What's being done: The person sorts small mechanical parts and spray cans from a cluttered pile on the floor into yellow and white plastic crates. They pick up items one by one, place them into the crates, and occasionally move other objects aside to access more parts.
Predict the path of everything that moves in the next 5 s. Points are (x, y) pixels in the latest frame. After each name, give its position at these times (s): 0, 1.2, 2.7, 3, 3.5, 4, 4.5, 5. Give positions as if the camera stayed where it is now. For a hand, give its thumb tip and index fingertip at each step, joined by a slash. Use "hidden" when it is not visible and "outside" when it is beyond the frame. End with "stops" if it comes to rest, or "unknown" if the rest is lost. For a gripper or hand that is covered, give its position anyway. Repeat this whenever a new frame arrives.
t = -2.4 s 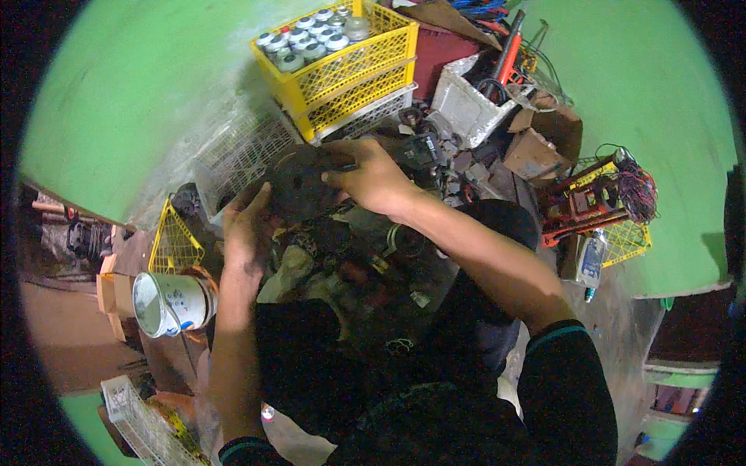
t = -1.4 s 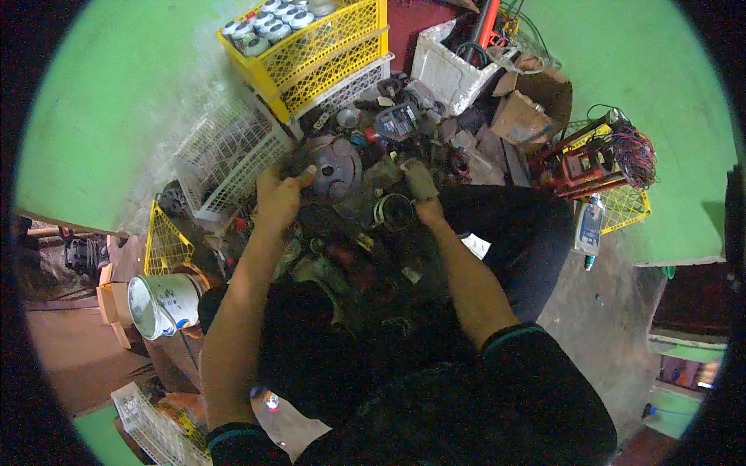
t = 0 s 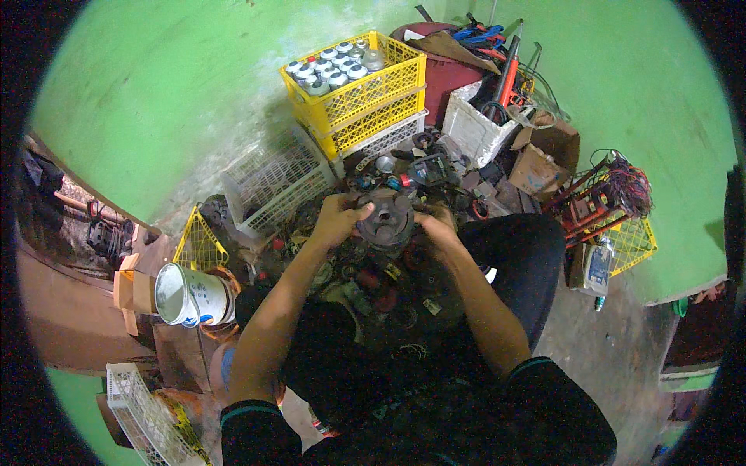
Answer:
dark round clutch plate: (385, 217) (311, 196) (253, 203) (264, 179) (279, 192) (271, 199) stops
shiny-rimmed metal drum: (388, 239) (326, 215) (258, 209) (272, 188) (287, 200) (280, 205) stops
left hand: (374, 204)/(364, 201) (310, 196)/(310, 187) (243, 211)/(238, 208) (256, 192)/(253, 188) (260, 208)/(253, 212) (263, 222)/(263, 221) stops
right hand: (408, 215)/(410, 205) (330, 195)/(332, 184) (262, 199)/(265, 190) (284, 178)/(286, 175) (288, 184)/(292, 185) (272, 193)/(275, 190) (281, 195)/(281, 186) (271, 191)/(277, 198)

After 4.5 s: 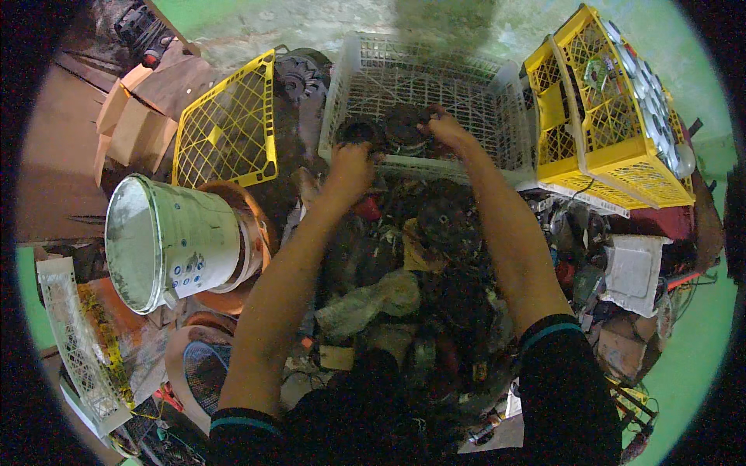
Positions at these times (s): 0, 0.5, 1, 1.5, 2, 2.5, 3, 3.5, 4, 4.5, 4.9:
dark round clutch plate: (404, 123) (405, 120) (416, 132) (413, 135) (421, 137) stops
round metal bearing housing: hidden hidden hidden hidden hidden hidden hidden hidden (605, 250) (597, 256) (616, 264)
left hand: (378, 157)/(371, 152) (377, 155)/(370, 151) (381, 153)/(363, 134) (376, 155)/(361, 134) (376, 156)/(360, 132) (374, 155)/(361, 135) (373, 156)/(358, 133) (553, 258)/(554, 243) (584, 238)/(586, 228) (579, 223)/(581, 218) (595, 243)/(589, 229)
right hand: (418, 128)/(424, 112) (414, 116)/(409, 126) (411, 133)/(420, 104) (413, 135)/(419, 118) (421, 141)/(431, 121) (424, 155)/(430, 130) (477, 146)/(483, 129) (601, 324)/(601, 314) (604, 255)/(604, 250) (592, 267)/(597, 266) (619, 271)/(618, 268)

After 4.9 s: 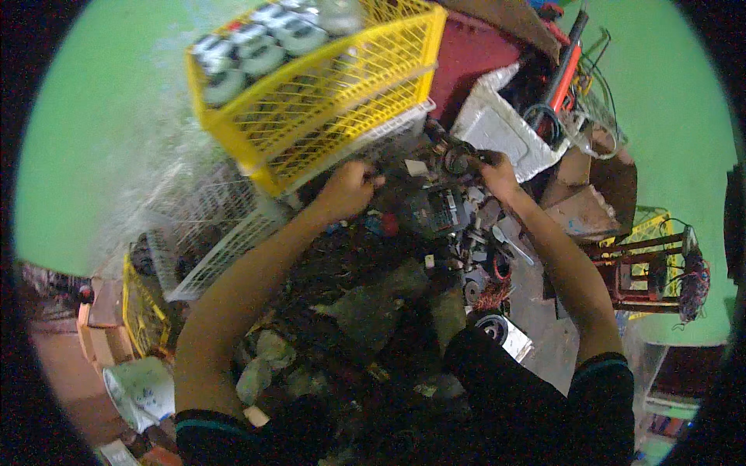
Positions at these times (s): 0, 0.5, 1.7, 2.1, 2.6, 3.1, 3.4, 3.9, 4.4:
dark round hub with center hole: (375, 172) (228, 329) (207, 335) (207, 271) (216, 240) (212, 242) (215, 242) (207, 245) (207, 245)
round metal bearing housing: (456, 161) (321, 285) (181, 275) stops
thin metal rod: hidden hidden (153, 268) (166, 261) (179, 254) (190, 247) (181, 241) hidden hidden
left hand: (376, 183)/(366, 177) (240, 325)/(244, 317) (192, 337)/(205, 332) (206, 279)/(206, 278) (217, 247)/(214, 250) (187, 269)/(185, 268) (163, 246)/(158, 243) (202, 264)/(196, 256) (350, 340)/(348, 317)
right hand: (468, 161)/(471, 158) (343, 270)/(349, 246) (217, 307)/(229, 294) (215, 269)/(230, 251) (229, 235)/(230, 222) (229, 240)/(227, 227) (233, 239)/(229, 227) (248, 244)/(237, 231) (419, 297)/(416, 281)

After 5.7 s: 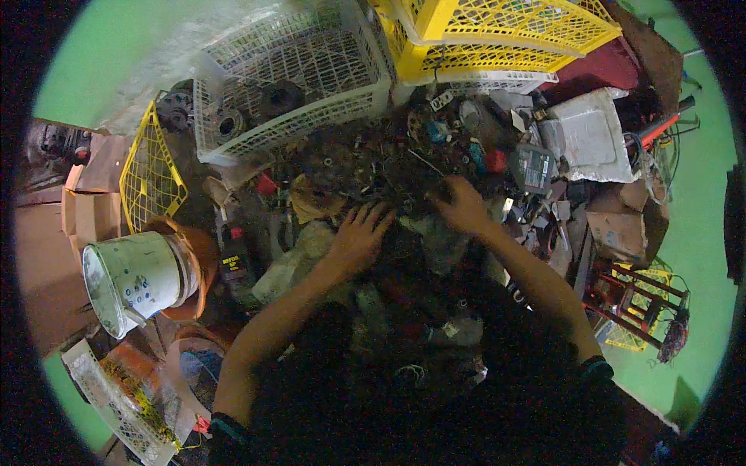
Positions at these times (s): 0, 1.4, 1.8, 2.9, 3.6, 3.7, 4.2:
flat metal ring: (436, 192) (347, 83) (364, 82) hidden hidden hidden hidden
left hand: (378, 238)/(391, 205) (338, 206)/(332, 190) (293, 216)/(289, 206) (368, 213)/(364, 199) (372, 230)/(368, 219) (374, 230)/(370, 219) (386, 222)/(386, 211)
right hand: (431, 196)/(443, 179) (357, 79)/(363, 55) (365, 70)/(375, 64) (544, 240)/(538, 228) (497, 264)/(497, 243) (500, 265)/(502, 245) (533, 181)/(545, 180)

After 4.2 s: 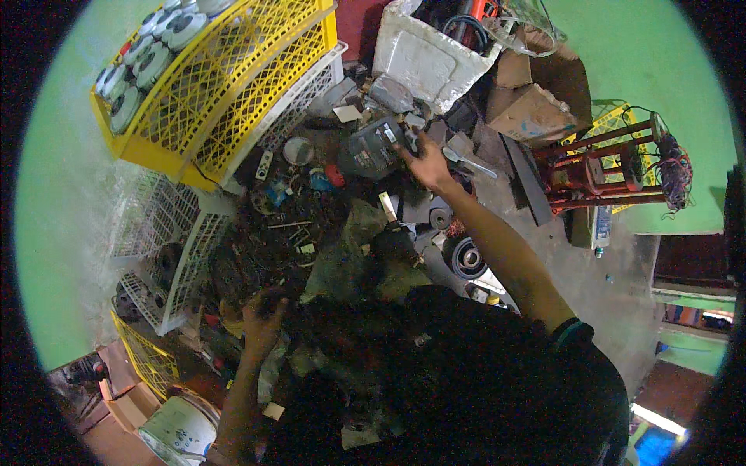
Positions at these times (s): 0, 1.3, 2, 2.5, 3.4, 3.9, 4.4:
dark gray motor oil bottle: (375, 148) (295, 141) stops
large black pulley: (467, 257) (467, 257) (467, 258) (471, 270) (252, 310) (165, 255) (184, 212)
left hand: (284, 302)/(281, 292) (282, 278)/(271, 256) (315, 318)/(301, 287) (311, 320)/(299, 292) (263, 317)/(271, 311) (180, 251)/(183, 250) (195, 218)/(189, 219)
right hand: (396, 154)/(413, 138) (412, 225)/(414, 204) (473, 257)/(476, 231) (477, 263)/(478, 244) (311, 306)/(266, 300) (197, 268)/(171, 221) (196, 204)/(202, 195)

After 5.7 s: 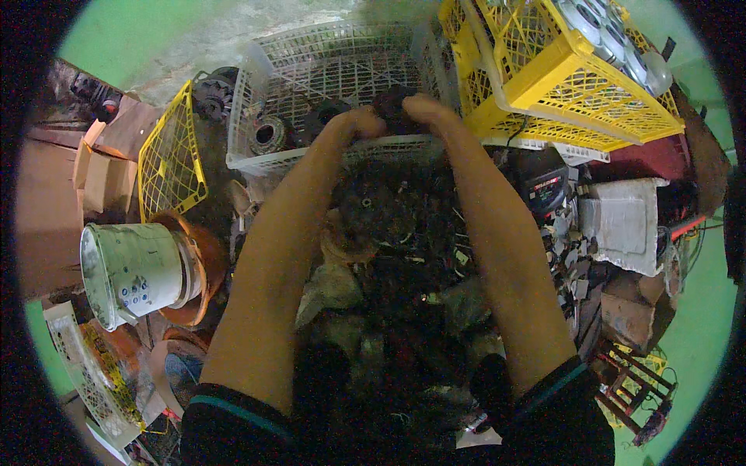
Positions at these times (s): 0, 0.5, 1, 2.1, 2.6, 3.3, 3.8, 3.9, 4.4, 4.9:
left hand: (383, 126)/(380, 126) (383, 125)/(385, 124) (396, 113)/(390, 106) (377, 113)/(374, 106) (399, 120)/(394, 112) (417, 413)/(424, 388) (374, 425)/(366, 404) (389, 422)/(378, 400) (382, 397)/(371, 383) (377, 372)/(363, 358)
right hand: (401, 105)/(395, 107) (394, 103)/(402, 102) (409, 99)/(419, 90) (390, 88)/(389, 85) (407, 121)/(405, 115) (499, 387)/(496, 368) (466, 441)/(462, 422) (470, 442)/(467, 423) (484, 450)/(484, 427) outside/(470, 461)

